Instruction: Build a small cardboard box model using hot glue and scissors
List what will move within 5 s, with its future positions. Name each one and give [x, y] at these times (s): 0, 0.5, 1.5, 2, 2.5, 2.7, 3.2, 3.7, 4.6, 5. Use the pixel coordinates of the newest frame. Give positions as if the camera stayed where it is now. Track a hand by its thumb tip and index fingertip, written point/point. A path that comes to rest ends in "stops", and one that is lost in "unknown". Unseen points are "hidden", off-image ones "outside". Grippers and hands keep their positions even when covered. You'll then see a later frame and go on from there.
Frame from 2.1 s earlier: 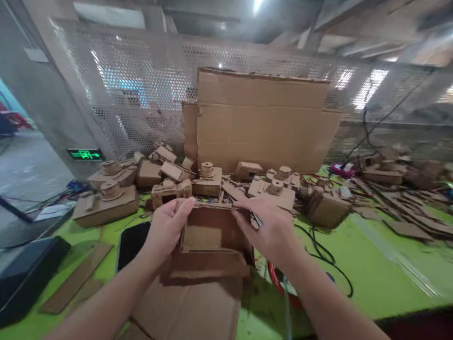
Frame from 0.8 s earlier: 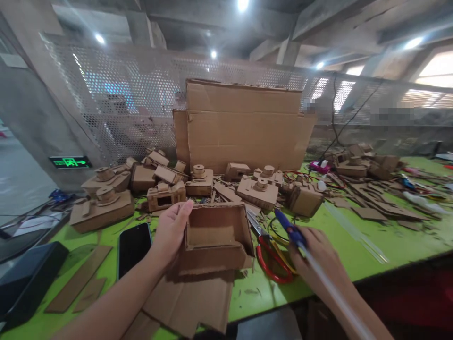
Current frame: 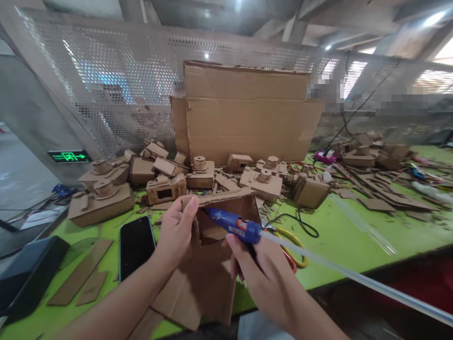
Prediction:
blue hot glue gun: [234, 225] [232, 226] [232, 234] [230, 241] [247, 239] [234, 239] [246, 236] [267, 233] [244, 230] [232, 223]
left hand: [196, 199]/[200, 202] [198, 200]/[202, 203] [200, 200]/[202, 202] [204, 205]/[203, 202] [204, 205]/[203, 202] [205, 207]/[204, 203] [204, 206]/[203, 203] [205, 205]/[203, 203] [197, 198]/[202, 205] [199, 199]/[204, 203]
right hand: [229, 237]/[226, 255] [236, 261]/[219, 239] [229, 251]/[225, 246] [225, 249]/[220, 242] [248, 252]/[258, 272] [234, 248]/[236, 259] [240, 242]/[247, 255] [259, 237]/[268, 246] [242, 241]/[237, 248] [224, 244]/[220, 237]

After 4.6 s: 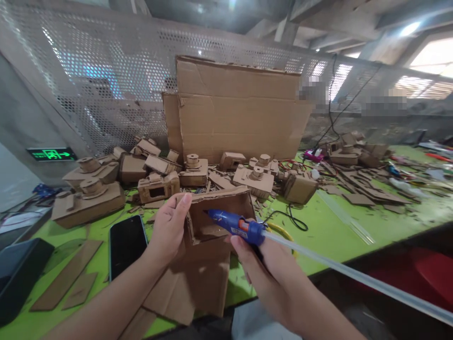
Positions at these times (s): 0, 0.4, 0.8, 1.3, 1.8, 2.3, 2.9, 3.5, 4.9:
small open cardboard box: [218, 225] [218, 227] [218, 225] [221, 226] [219, 232] stops
blue hot glue gun: [237, 226] [225, 220] [221, 224] [223, 243] [219, 237] [214, 235] [229, 234] [251, 228] [243, 230]
left hand: [190, 195]/[195, 202] [192, 196]/[197, 201] [191, 196]/[197, 201] [195, 197]/[197, 201] [198, 196]/[202, 205] stops
right hand: [235, 237]/[230, 244] [217, 240]/[214, 234] [216, 236]/[220, 242] [223, 254]/[221, 260] [229, 249]/[226, 244] [233, 238]/[230, 242] [251, 238]/[244, 243] [279, 241]/[269, 242] [263, 242]/[257, 246]

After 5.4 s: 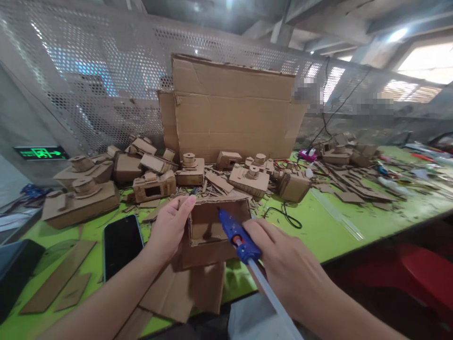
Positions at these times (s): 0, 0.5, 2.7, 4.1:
small open cardboard box: [214, 231] [216, 229] [205, 225] [192, 217]
blue hot glue gun: [239, 237] [210, 233] [252, 172] [244, 186]
left hand: [196, 197]/[198, 205] [196, 198]/[197, 207] [180, 188]/[185, 193] [182, 186]/[174, 191]
right hand: [251, 245]/[243, 240] [228, 239]/[225, 245] [239, 187]/[239, 184] [234, 194]/[231, 193]

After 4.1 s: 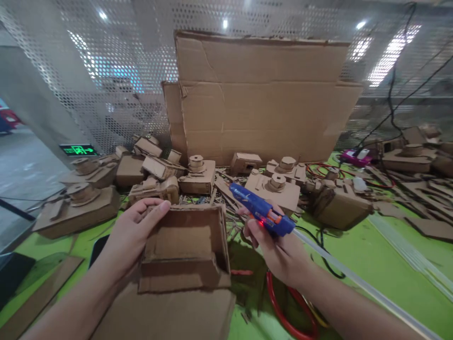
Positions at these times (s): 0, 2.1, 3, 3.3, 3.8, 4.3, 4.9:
small open cardboard box: [185, 247] [186, 246] [181, 262] stops
blue hot glue gun: [262, 211] [271, 207] [276, 226] [279, 224] stops
left hand: [173, 206]/[167, 207] [163, 201]/[166, 205] [161, 210]/[158, 206] [161, 214]/[157, 207] [160, 217]/[157, 206] stops
right hand: [245, 221]/[242, 218] [258, 217]/[259, 227] [273, 241]/[268, 247] [275, 236]/[272, 246] [278, 242]/[275, 250] [277, 243]/[281, 250] [281, 241]/[278, 249]

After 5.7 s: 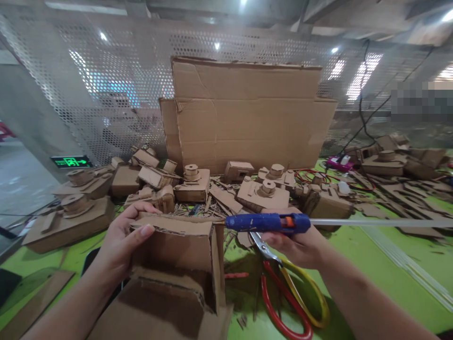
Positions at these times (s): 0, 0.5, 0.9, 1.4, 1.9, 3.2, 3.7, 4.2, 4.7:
small open cardboard box: [177, 268] [185, 278] [194, 275] [195, 276] [193, 277] [192, 261] [193, 253] [208, 280] [210, 288]
blue hot glue gun: [268, 224] [271, 227] [273, 239] [270, 235] [276, 218] [251, 198] [245, 217] stops
left hand: [156, 224]/[153, 211] [167, 231]/[163, 219] [172, 239]/[170, 224] [174, 238]/[169, 224] [174, 234]/[169, 222] [173, 218]/[166, 217] [171, 215]/[164, 218] [169, 227]/[183, 223] [196, 259]/[206, 241]
right hand: [259, 237]/[269, 245] [240, 249]/[248, 239] [237, 265]/[235, 242] [239, 261]/[234, 243] [239, 242]/[245, 234] [248, 200]/[251, 212] [255, 204]/[252, 204] [233, 232]/[223, 225] [229, 249]/[213, 239]

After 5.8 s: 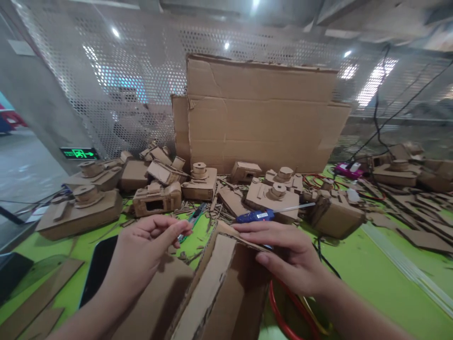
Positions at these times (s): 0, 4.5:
small open cardboard box: [223, 288] [208, 300]
left hand: [188, 221]/[184, 226] [195, 237]/[196, 225]
right hand: [256, 256]/[240, 240] [247, 241]/[230, 235]

